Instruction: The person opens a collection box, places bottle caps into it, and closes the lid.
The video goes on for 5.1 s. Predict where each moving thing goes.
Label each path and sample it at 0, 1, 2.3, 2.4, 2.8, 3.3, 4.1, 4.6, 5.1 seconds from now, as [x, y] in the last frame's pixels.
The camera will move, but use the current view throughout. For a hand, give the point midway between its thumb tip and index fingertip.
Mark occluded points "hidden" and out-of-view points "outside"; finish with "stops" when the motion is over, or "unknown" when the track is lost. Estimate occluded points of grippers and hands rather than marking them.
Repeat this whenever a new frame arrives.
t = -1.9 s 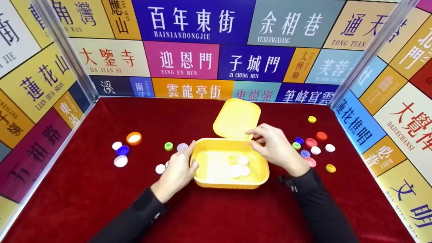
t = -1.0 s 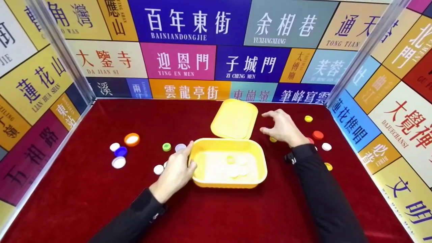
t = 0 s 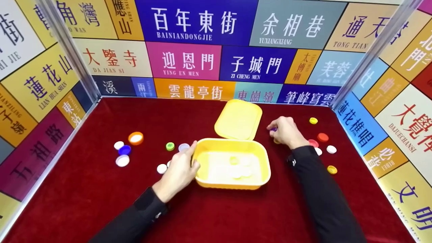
purple bottle cap: [273, 130] [260, 134] [227, 164] stops
right hand: [273, 128] [257, 131] [235, 158] [236, 158] [236, 154] [242, 146] [272, 128] [274, 137] [278, 139]

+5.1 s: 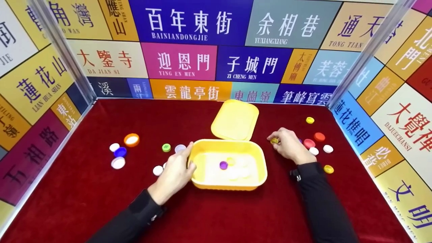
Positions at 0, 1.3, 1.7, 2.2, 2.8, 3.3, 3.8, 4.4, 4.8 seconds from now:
yellow bottle cap: [275, 140] [253, 140] [240, 156] [237, 160] [237, 164] stops
right hand: [274, 139] [253, 139] [241, 156] [240, 160] [239, 158] [248, 140] [271, 119] [297, 116] [303, 119]

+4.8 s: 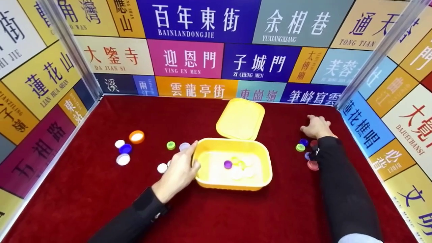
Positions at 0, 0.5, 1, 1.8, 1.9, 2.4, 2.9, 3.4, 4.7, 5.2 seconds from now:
yellow bottle cap: hidden hidden [303, 125] [276, 131] [270, 137] [248, 170] [248, 175] stops
right hand: [310, 119] [314, 123] [305, 125] [276, 128] [270, 134] [248, 168] [250, 166] [252, 160] [311, 124] [326, 125]

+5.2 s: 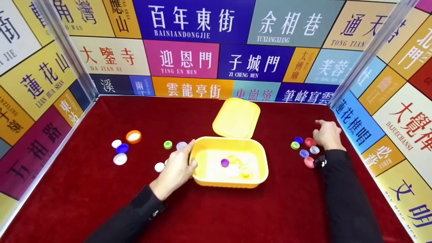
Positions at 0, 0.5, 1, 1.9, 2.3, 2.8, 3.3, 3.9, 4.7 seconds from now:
red bottle cap: hidden [316, 133] [315, 131] [275, 128] [250, 144] [230, 171] [226, 174] stops
right hand: [320, 123] [318, 130] [316, 128] [276, 124] [250, 143] [230, 166] [231, 162] [235, 159] [248, 144]

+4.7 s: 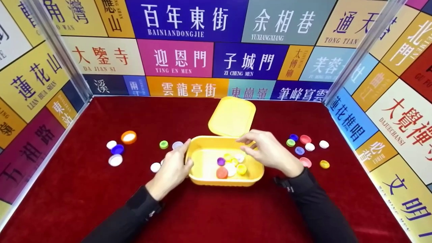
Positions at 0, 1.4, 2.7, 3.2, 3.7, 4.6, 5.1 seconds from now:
pinkish-red bottle cap: [305, 139] [303, 139] [294, 127] [273, 129] [244, 152] [238, 161] [237, 162]
right hand: [243, 142] [303, 132] [294, 123] [272, 125] [244, 151] [239, 159] [240, 155]

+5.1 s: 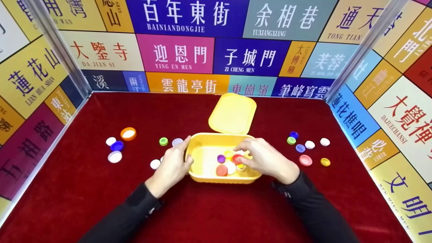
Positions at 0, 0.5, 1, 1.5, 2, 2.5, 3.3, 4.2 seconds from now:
dark blue bottle cap: [294, 135] [294, 135] [294, 135] [294, 135] [294, 135] [294, 137] [283, 128] [243, 147]
right hand: [240, 152] [246, 142] [263, 128] [287, 123] [295, 133] [295, 134] [283, 125] [244, 146]

